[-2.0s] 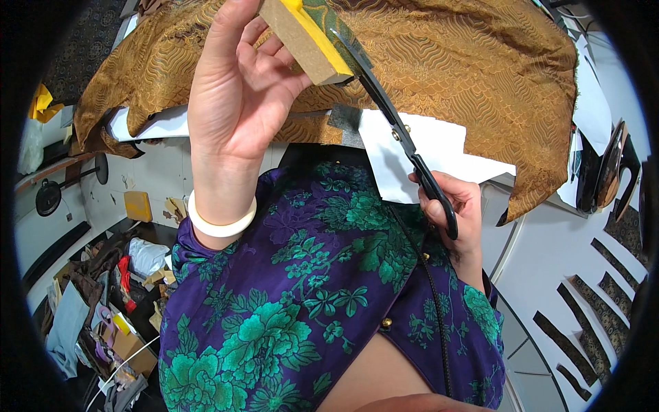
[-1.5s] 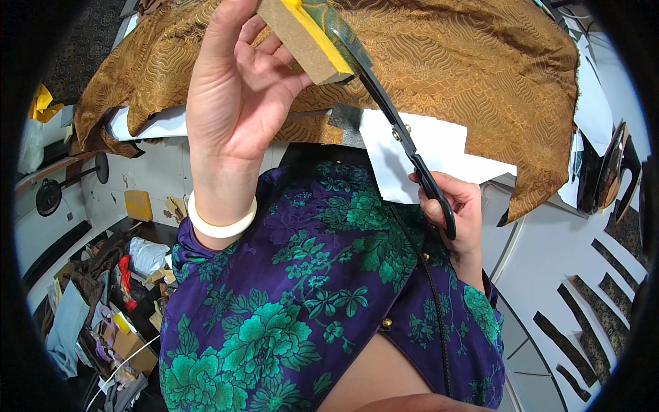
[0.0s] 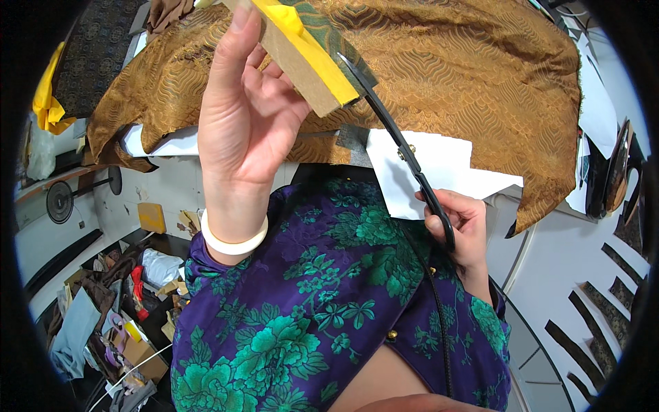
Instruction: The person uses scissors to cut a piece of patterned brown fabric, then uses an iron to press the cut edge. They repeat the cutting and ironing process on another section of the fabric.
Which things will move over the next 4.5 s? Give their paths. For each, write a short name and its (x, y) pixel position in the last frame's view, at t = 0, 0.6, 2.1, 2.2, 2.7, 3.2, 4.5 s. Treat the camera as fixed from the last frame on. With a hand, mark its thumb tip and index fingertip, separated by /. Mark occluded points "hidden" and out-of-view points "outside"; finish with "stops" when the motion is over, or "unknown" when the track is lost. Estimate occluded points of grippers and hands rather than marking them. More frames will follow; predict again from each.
fiberboard panel with yellow lining and fabric edge: (299, 51) (323, 67) (318, 59) (315, 58) (312, 57) (325, 66) (353, 79)
black tailor's scissors: (406, 152) (404, 141) (400, 139) (399, 138) (396, 137) (395, 136) (404, 134)
left hand: (206, 37)/(272, 8) (232, 48)/(312, 6) (248, 37)/(307, 7) (241, 35)/(304, 6) (253, 40)/(304, 13) (251, 49)/(314, 20) (353, 90)/(357, 44)
right hand: (423, 225)/(420, 189) (421, 220)/(418, 182) (414, 216)/(412, 181) (413, 216)/(412, 179) (411, 216)/(410, 180) (412, 216)/(407, 178) (413, 215)/(411, 175)

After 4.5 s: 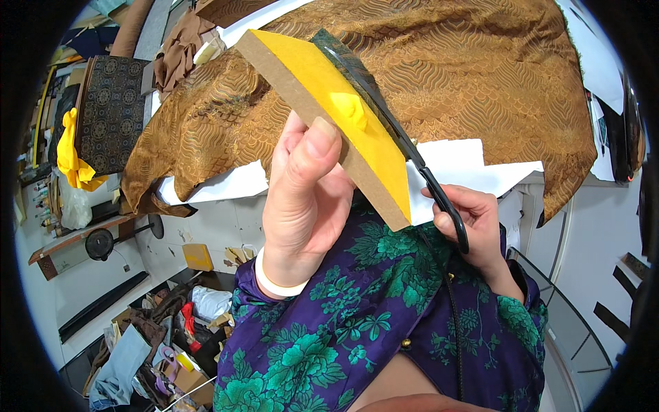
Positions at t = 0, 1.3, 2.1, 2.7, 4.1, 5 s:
fiberboard panel with yellow lining and fabric edge: (329, 122) (365, 129) (353, 145) (338, 119) (359, 135) (348, 143)
black tailor's scissors: (410, 148) (420, 153) (473, 102) (472, 42) (421, 5) (397, 43)
left hand: (319, 140)/(333, 82) (372, 161)/(362, 93) (368, 232)/(308, 75) (377, 167)/(327, 65) (354, 174)/(386, 113) (279, 127)/(347, 93)
right hand: (431, 226)/(425, 186) (432, 216)/(427, 180) (442, 165)/(447, 137) (463, 135)/(471, 103) (383, 95)/(409, 64) (388, 130)/(409, 99)

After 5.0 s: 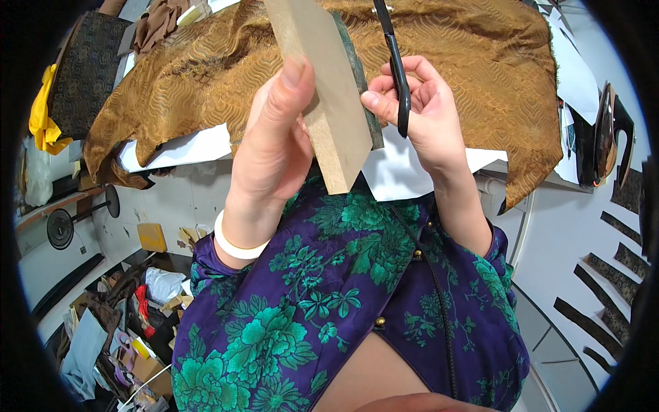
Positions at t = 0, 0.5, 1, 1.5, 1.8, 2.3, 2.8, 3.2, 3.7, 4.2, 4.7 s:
fiberboard panel with yellow lining and fabric edge: (329, 93) (253, 59) (262, 62) (270, 64) (268, 66) (270, 68) (272, 68) (271, 69) stops
black tailor's scissors: (385, 21) (391, 131) (372, 138) (371, 138) (370, 139) stops
left hand: (268, 64)/(333, 51) (162, 56)/(215, 24) (178, 40)/(220, 12) (191, 37)/(225, 10) (193, 42)/(227, 15) (191, 38)/(218, 12) (196, 36)/(220, 10) (194, 35)/(224, 13) (178, 35)/(218, 6) (190, 35)/(220, 11) (185, 37)/(217, 10)
right hand: (364, 96)/(386, 74) (401, 207)/(408, 169) (399, 209)/(388, 177) (397, 210)/(387, 177) (396, 209)/(386, 179) (398, 209)/(387, 180) (399, 208)/(387, 179) (398, 210)/(387, 179) stops

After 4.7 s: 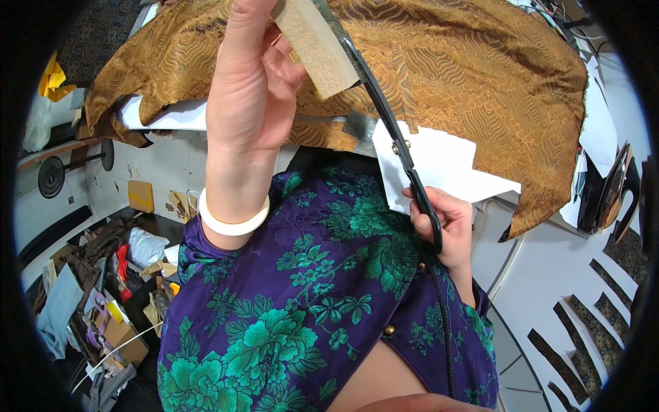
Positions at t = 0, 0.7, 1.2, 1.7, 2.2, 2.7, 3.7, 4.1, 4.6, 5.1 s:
fiberboard panel with yellow lining and fabric edge: (315, 46) (320, 44) (351, 59) (350, 59) (350, 54) (351, 51) (371, 61) (370, 57) (366, 54) (384, 71)
black tailor's scissors: (401, 147) (402, 147) (405, 137) (405, 138) (406, 138) (407, 139) (412, 131) (411, 132) (410, 132) (413, 127)
left hand: outside outside outside (281, 7)/outside outside outside (354, 13)/(368, 22) (353, 13)/(363, 20) (348, 13)/(363, 19) (396, 56)/(390, 44)
right hand: (408, 224)/(407, 187) (412, 222)/(407, 190) (411, 214)/(407, 179) (410, 213)/(407, 179) (408, 213)/(407, 180) (410, 211)/(408, 180) (410, 207)/(411, 173) (409, 206)/(410, 173) (410, 205)/(411, 173) (411, 200)/(410, 167)

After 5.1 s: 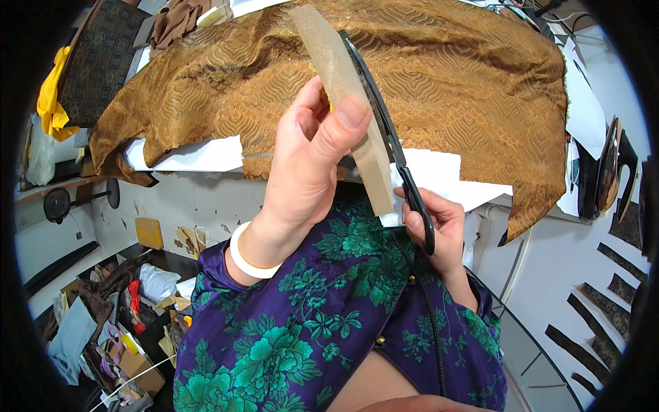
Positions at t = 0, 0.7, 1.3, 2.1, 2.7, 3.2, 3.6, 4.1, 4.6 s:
fiberboard panel with yellow lining and fabric edge: (351, 108) (355, 106) (354, 107) (366, 116) (337, 126) (254, 114) (215, 130) (226, 129) (219, 135)
black tailor's scissors: (395, 149) (399, 148) (398, 148) (401, 148) (433, 149) (456, 117) (468, 106) stops
small gray-green fabric scrap: (343, 156) (343, 156) (343, 156) (343, 156) (343, 156) (343, 156) (343, 156) (343, 156) (402, 145)
left hand: (353, 97)/(357, 79) (360, 106)/(365, 79) (362, 110)/(364, 78) (390, 125)/(377, 91) (366, 188)/(336, 87) (176, 114)/(258, 64) (152, 138)/(204, 84) (163, 137)/(217, 84) (157, 146)/(208, 91)
right hand: (401, 219)/(398, 188) (404, 219)/(399, 187) (402, 215)/(398, 187) (404, 215)/(400, 187) (438, 219)/(426, 188) (453, 172)/(474, 147) (462, 144)/(474, 124) (371, 148)/(377, 135) (398, 144)/(404, 139)

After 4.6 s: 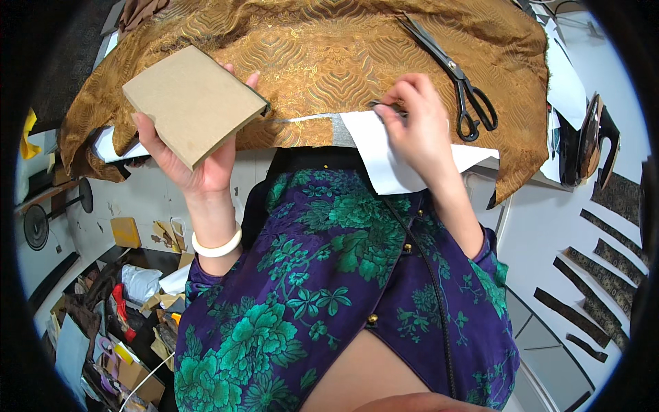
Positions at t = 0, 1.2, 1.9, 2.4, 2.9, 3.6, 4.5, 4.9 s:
fiberboard panel with yellow lining and fabric edge: (195, 105) (222, 84) (314, 56) (380, 27) (423, 32) (482, 126) (330, 43) (334, 51)
black and copper clothes iron: (595, 139) (595, 139) (590, 141) (614, 109) (594, 92) (603, 122) (540, 101) (516, 79)
left hand: (128, 123)/(183, 60) (181, 98)/(213, 59) (292, 52)/(328, 30) (359, 19)/(382, 7) (434, 116)/(444, 64) (440, 177)/(489, 60) (327, 52)/(338, 18) (357, 88)/(355, 49)
right hand: (384, 109)/(391, 103) (352, 140)/(343, 125) (605, 130)/(607, 142) unknown

